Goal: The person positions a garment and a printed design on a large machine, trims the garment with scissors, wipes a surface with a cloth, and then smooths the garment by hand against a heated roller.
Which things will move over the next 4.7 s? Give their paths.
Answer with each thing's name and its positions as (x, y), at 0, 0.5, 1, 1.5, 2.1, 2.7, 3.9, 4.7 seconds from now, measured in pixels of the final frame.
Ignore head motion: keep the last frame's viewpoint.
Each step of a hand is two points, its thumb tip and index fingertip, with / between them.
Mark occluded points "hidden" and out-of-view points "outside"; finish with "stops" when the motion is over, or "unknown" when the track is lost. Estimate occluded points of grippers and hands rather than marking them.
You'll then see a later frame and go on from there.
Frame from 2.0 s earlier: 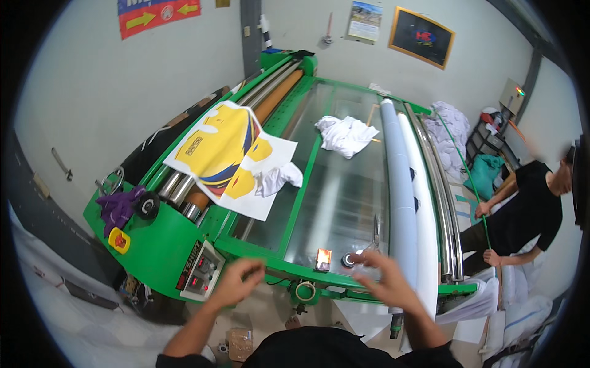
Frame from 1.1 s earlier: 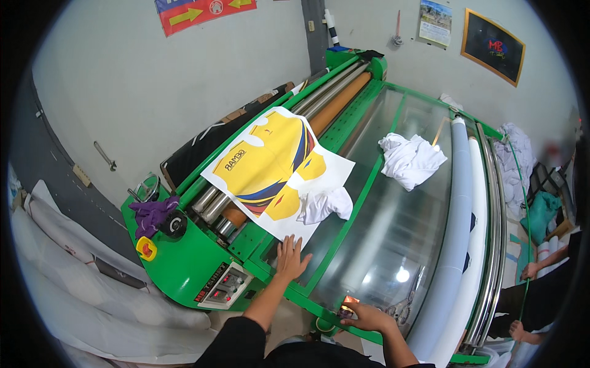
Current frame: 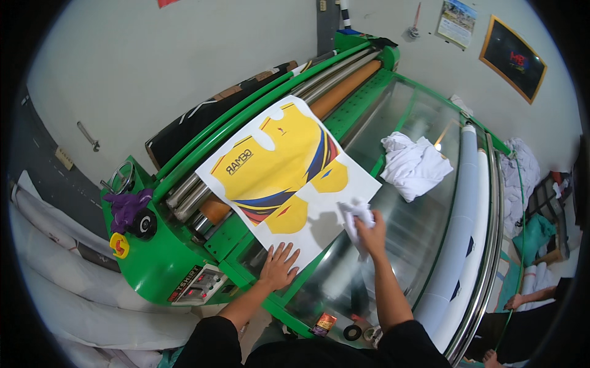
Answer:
yellow jersey print transfer paper: (288, 184) (323, 217) (345, 238) (351, 239) (346, 235) (351, 240) stops
white fabric piece: (358, 224) (418, 311) (420, 325) (420, 334) (394, 300) (330, 273) (315, 284) (320, 291)
left hand: (298, 269)/(298, 250) (363, 299)/(374, 283) (355, 310)/(365, 284) (354, 275)/(349, 245) (352, 262)/(344, 239) (321, 258)/(330, 255) (314, 251)/(323, 254) (317, 261)/(334, 263)
right hand: (356, 221)/(365, 215) (443, 302)/(438, 293) (441, 312)/(437, 301) (444, 327)/(441, 311) (429, 300)/(418, 280) (332, 284)/(344, 264) (349, 345)/(354, 346) (335, 335)/(335, 331)

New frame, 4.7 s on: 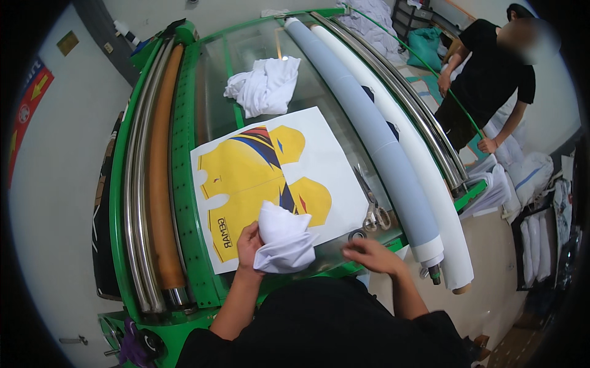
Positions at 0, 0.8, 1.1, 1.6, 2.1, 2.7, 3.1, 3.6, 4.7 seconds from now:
white fabric piece: (284, 241) (304, 225) (303, 224) (307, 220) (296, 235) (216, 209) (190, 139) (282, 189) (289, 182)
left hand: (260, 224)/(273, 211) (247, 243)/(243, 227) (255, 248)/(248, 237) (266, 241)/(266, 237) (244, 224)/(249, 230) (73, 253)/(74, 234) (28, 201)/(31, 182) (173, 161)/(172, 159) (205, 208)/(200, 206)
right hand: (344, 254)/(344, 252) (374, 231)/(369, 221) (327, 248)/(325, 239) (294, 229)/(296, 227) (330, 201)/(318, 189) (451, 149)/(446, 135) (500, 28)/(496, 18) (390, 84)/(385, 80) (342, 139)/(346, 129)

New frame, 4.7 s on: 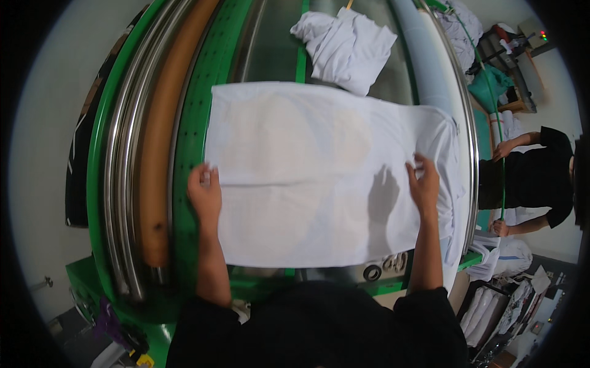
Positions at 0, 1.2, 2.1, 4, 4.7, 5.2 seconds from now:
white fabric piece: (327, 177) (325, 174) (330, 177) (342, 180) (346, 180) (338, 179)
large metal scissors: (395, 263) (395, 263) (395, 263) (401, 311) (385, 296) (384, 288)
left hand: (214, 172)/(207, 166) (220, 240)/(220, 243) (221, 237)/(209, 234) (374, 258)/(379, 247) (369, 240)/(360, 234) (365, 249)/(361, 244)
right hand: (408, 165)/(416, 157) (376, 247)/(378, 246) (345, 251)/(363, 224) (387, 308)/(387, 306) (372, 304)/(374, 291) (373, 297)/(377, 282)

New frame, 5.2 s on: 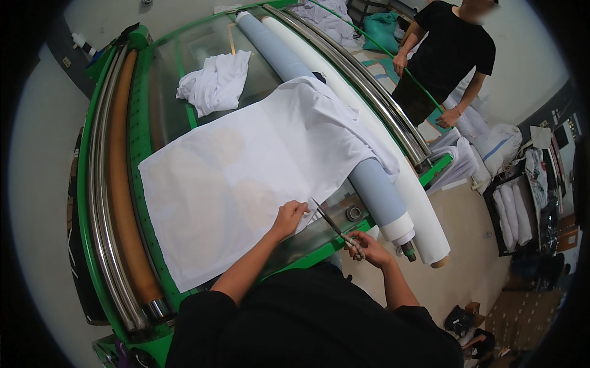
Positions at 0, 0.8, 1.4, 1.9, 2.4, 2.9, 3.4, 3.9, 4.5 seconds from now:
white fabric piece: (258, 175) (258, 175) (251, 178) (250, 181) (259, 178) (259, 180) (253, 184) (240, 191) (249, 189)
large metal scissors: (339, 231) (337, 240) (338, 234) (360, 234) (348, 172) (359, 171) (349, 170) (345, 176) (337, 204)
left hand: (309, 213)/(305, 212) (308, 212)/(305, 212) (315, 217)/(310, 211) (203, 273)/(190, 270) (225, 264)/(195, 253) unknown
right hand: (349, 251)/(347, 237) (349, 257)/(343, 243) (346, 246)/(340, 231) (348, 245)/(355, 227) (324, 188)/(339, 177) (340, 192)/(361, 180) (344, 195)/(357, 182) (337, 202)/(354, 184) (338, 228)/(340, 212)

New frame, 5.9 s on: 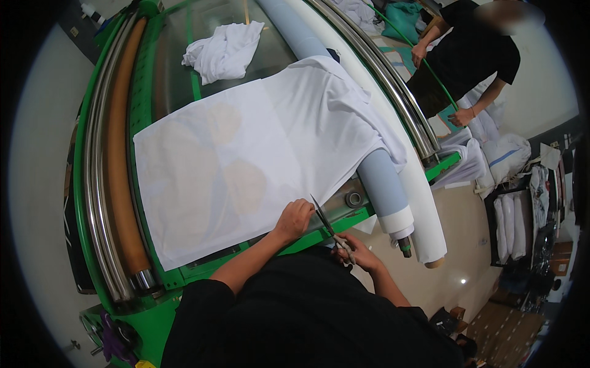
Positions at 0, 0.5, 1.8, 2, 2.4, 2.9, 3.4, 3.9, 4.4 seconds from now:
white fabric piece: (258, 158) (254, 160) (249, 163) (246, 164) (245, 162) (241, 160) stops
large metal scissors: (332, 232) (326, 233) (310, 218) (308, 217) (303, 201) (298, 190) (293, 178) (292, 171) (284, 149)
left hand: (313, 212)/(311, 210) (299, 217)/(297, 213) (298, 221)/(299, 217) (297, 222)/(298, 219) (298, 224)/(300, 220) (294, 222)/(297, 212) (286, 208)/(269, 179) stops
right hand: (336, 251)/(335, 237) (329, 252)/(329, 236) (307, 235)/(312, 218) (306, 238)/(311, 220) (300, 218)/(305, 202) (296, 205)/(303, 190) (292, 190)/(297, 179) (289, 182)/(295, 171) (279, 159)/(286, 153)

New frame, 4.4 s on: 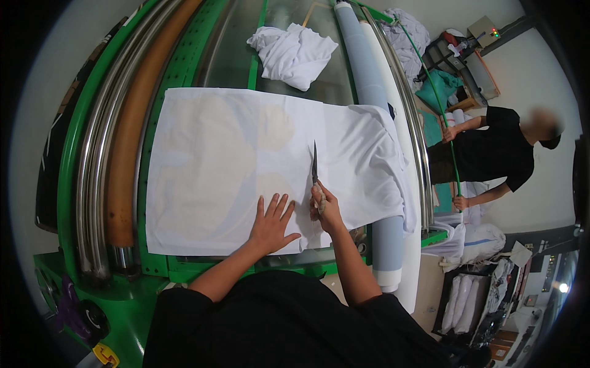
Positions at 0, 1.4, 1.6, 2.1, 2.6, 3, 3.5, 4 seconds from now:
white fabric piece: (271, 170) (269, 167) (266, 166) (260, 166) (232, 170) (249, 163) (252, 167) (252, 167)
large metal scissors: (316, 179) (318, 142) (316, 134) (315, 123) (352, 148) (359, 149) (353, 161) (355, 168)
white fabric offcut: hidden hidden hidden hidden (366, 162) (377, 155) (378, 171) (378, 171)
left hand: (299, 234)/(292, 203) (299, 235)/(292, 204) (299, 236)/(292, 205) (299, 237)/(293, 205) (261, 221)/(240, 193) (280, 212)/(261, 182) (221, 275)/(211, 270) (199, 297)/(197, 294)
right hand: (312, 189)/(314, 182) (316, 142)/(313, 145) (312, 132)/(312, 134) (311, 125)/(312, 126) (342, 156)/(355, 146) (357, 162)/(365, 149) (343, 171)/(351, 156) (299, 213)/(302, 190)

